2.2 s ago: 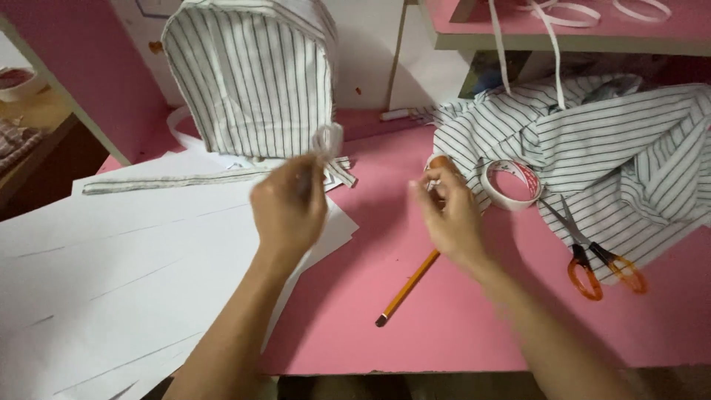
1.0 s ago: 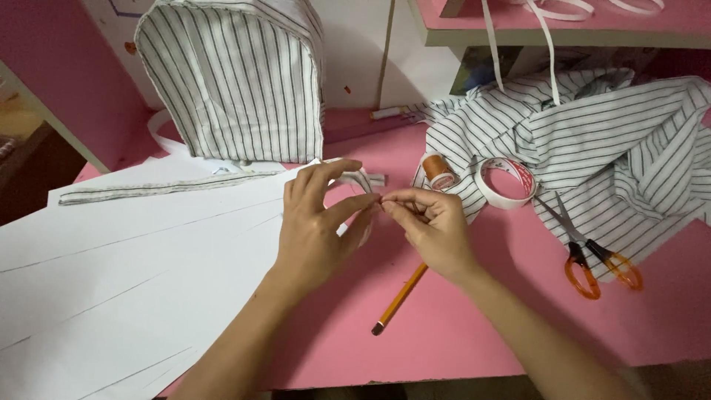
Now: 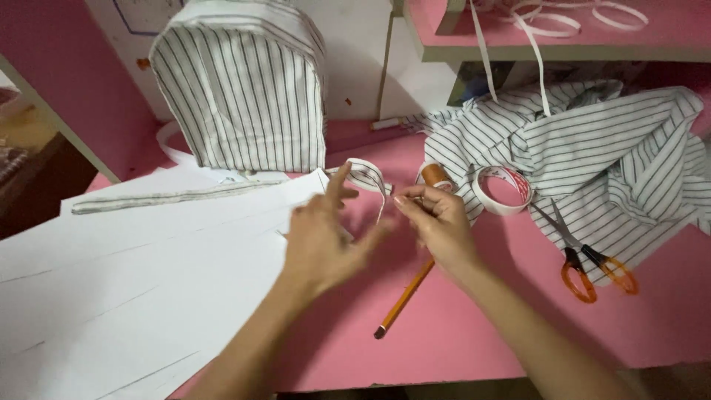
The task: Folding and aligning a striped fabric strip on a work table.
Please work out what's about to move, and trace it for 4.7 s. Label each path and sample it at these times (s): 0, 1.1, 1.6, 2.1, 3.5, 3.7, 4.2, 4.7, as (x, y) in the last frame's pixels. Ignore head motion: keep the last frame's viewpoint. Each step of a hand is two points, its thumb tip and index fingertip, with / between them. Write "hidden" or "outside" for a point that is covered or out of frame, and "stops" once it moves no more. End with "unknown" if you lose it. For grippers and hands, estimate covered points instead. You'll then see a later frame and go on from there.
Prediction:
narrow striped fabric strip: (381, 193) (313, 163) (380, 196) (351, 192) (373, 205) (373, 205) (377, 207) (379, 197)
left hand: (362, 210)/(342, 169) (307, 175)/(307, 175) (369, 207)/(369, 205) (350, 196)/(345, 194) (367, 216)/(367, 208) (371, 214)/(370, 207) (363, 219)/(368, 210) (358, 202)/(365, 203)
right hand: (398, 200)/(396, 198) (472, 171)/(487, 159) (389, 208)/(389, 200) (430, 187)/(454, 163) (390, 218)/(376, 219) (389, 218)/(377, 219) (391, 220)/(379, 223) (387, 212)/(379, 212)

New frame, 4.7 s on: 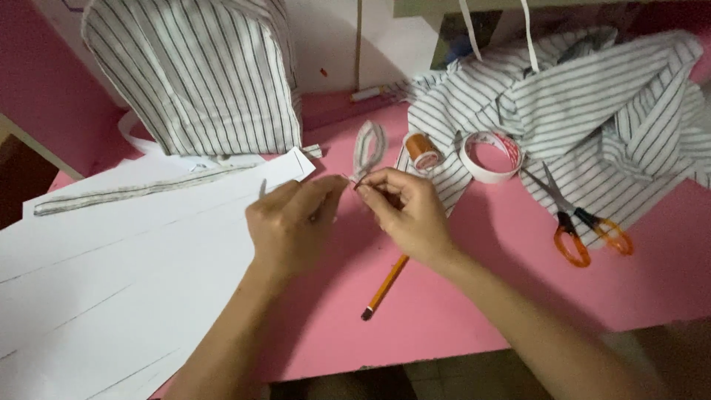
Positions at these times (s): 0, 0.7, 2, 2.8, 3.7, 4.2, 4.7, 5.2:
narrow striped fabric strip: (355, 176) (361, 180) (358, 203) (158, 81) (370, 203) (373, 208) (365, 203) (348, 192)
sewing needle with thread: (354, 182) (352, 176) hidden hidden hidden hidden hidden (450, 155)
left hand: (333, 182)/(340, 184) (336, 184)/(348, 183) (339, 207)/(350, 197) (162, 132)/(152, 112) (354, 214)/(366, 198) (359, 217)/(366, 203) (348, 213)/(357, 199) (329, 211)/(338, 192)
right hand: (365, 192)/(357, 192) (389, 166)/(413, 136) (461, 120)/(464, 127) (451, 138)/(448, 144) (374, 212)/(370, 205) (397, 190)/(375, 200) (399, 165)/(403, 166) (451, 137)/(452, 141)

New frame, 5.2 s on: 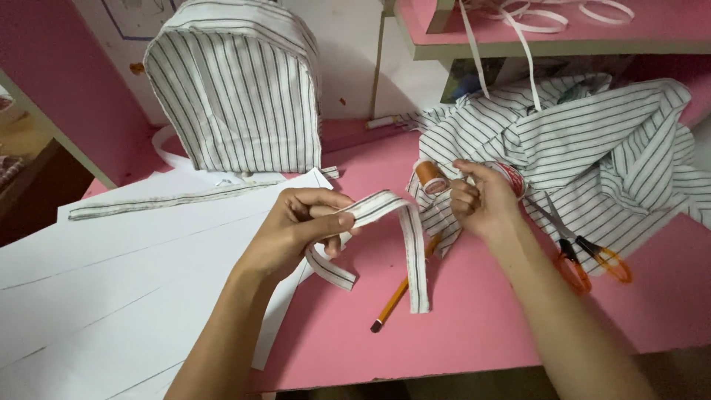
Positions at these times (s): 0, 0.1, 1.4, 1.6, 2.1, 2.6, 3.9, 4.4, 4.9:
narrow striped fabric strip: (367, 209) (360, 207) (382, 218) (382, 208) (355, 199) (356, 193) (370, 202) (378, 203) (387, 205)
sewing needle with thread: (458, 180) (461, 164) hidden hidden hidden hidden (378, 208) (378, 207) hidden
left hand: (349, 226)/(357, 208) (344, 222)/(351, 205) (362, 211)/(367, 208) (370, 210)/(375, 201) (361, 215)/(373, 177) (349, 192)/(353, 182) (372, 209)/(370, 201) (364, 210)/(375, 207) (371, 222)/(388, 216)
right hand: (458, 164)/(459, 168) (467, 161)/(467, 163) (393, 225)/(394, 222) (389, 214)/(387, 210) (413, 199)/(396, 189) (387, 213)/(385, 212) (384, 211)/(373, 213) (386, 209)/(379, 218) (383, 213)/(380, 228)

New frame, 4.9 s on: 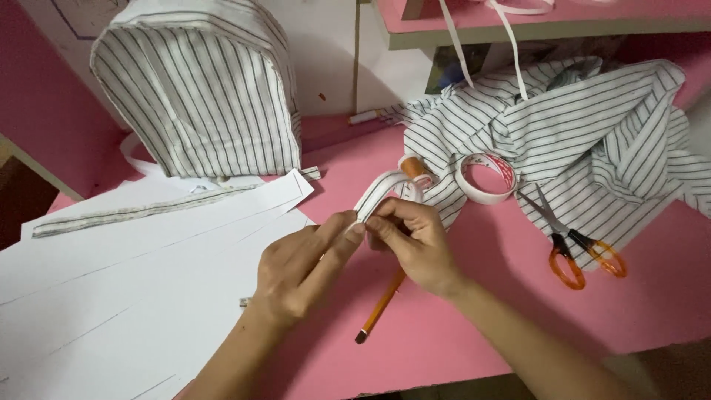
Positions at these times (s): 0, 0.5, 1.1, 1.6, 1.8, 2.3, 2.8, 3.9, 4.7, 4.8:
narrow striped fabric strip: (363, 211) (350, 212) (366, 204) (360, 222) (371, 231) (377, 235) (383, 235) (355, 223) (320, 175) (350, 193)
left hand: (343, 234)/(362, 226) (338, 240)/(350, 229) (357, 224)/(368, 216) (369, 232)/(366, 191) (357, 234)/(354, 222) (353, 244)/(359, 243) (365, 234)/(371, 235) (330, 225)/(327, 224) (306, 196)/(304, 188) (343, 213)/(341, 209)
right hand: (361, 219)/(359, 235) (359, 222)/(355, 230) (374, 201)/(370, 211) (364, 218)/(361, 218) (370, 215)/(369, 216) (367, 209)/(364, 213) (365, 205)/(366, 214) (397, 198)/(391, 206) (387, 186)/(392, 178) (357, 213)/(366, 189)

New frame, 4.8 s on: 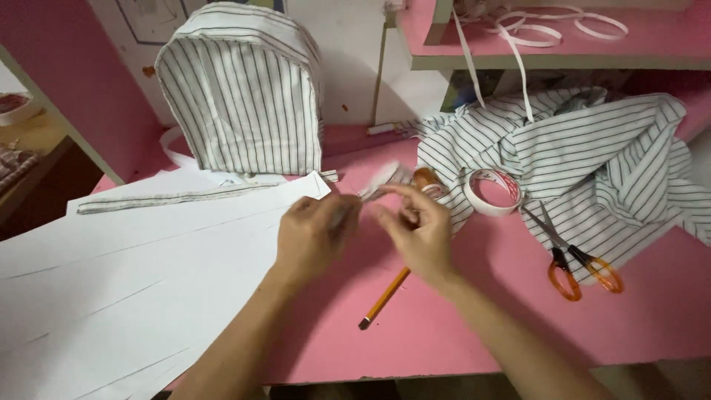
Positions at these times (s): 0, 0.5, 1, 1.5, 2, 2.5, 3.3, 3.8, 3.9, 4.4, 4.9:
narrow striped fabric strip: (367, 193) (376, 200) (373, 203) (326, 172) (308, 163) (340, 185) (366, 206) (367, 206) (367, 205) (367, 210) (372, 213)
left hand: (358, 211)/(357, 207) (359, 213)/(366, 207) (358, 215)/(364, 209) (313, 188)/(315, 185) (292, 172)/(292, 171) (330, 186)/(333, 188) (361, 222)/(357, 212) (361, 221)/(356, 211) (363, 222)/(359, 212) (361, 223)/(357, 217) (358, 229)/(364, 223)
right hand: (371, 212)/(381, 191) (367, 217)/(369, 209) (366, 214)/(368, 210) (457, 174)/(460, 178) (524, 166)/(529, 167) (495, 149)/(543, 151) (377, 219)/(375, 217) (379, 219)/(373, 216) (380, 218)/(374, 215) (380, 221)/(373, 224) (376, 230)/(372, 229)

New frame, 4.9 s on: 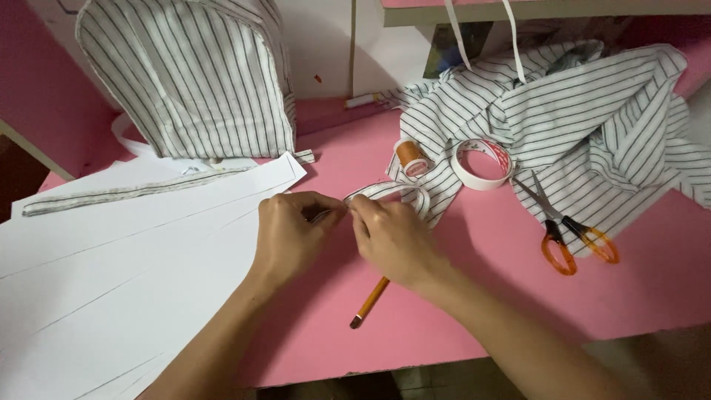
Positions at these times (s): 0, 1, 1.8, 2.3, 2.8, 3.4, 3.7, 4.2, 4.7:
narrow striped fabric strip: (352, 197) (346, 187) (358, 185) (349, 180) (356, 198) (352, 213) (270, 100) (296, 149) (355, 213)
left hand: (338, 215)/(344, 208) (341, 197)/(337, 186) (337, 198)/(346, 198) (332, 193)/(336, 186) (334, 200)/(346, 198) (336, 215)/(345, 213) (240, 140)/(247, 135) (285, 160)/(291, 156) (341, 224)/(345, 207)
right hand: (358, 215)/(353, 214) (355, 193)/(360, 177) (360, 201)/(355, 207) (357, 195)/(354, 196) (370, 180)/(375, 165) (471, 135)/(463, 139) (494, 124)/(477, 129) (435, 148)/(422, 141) (412, 148)/(408, 153)

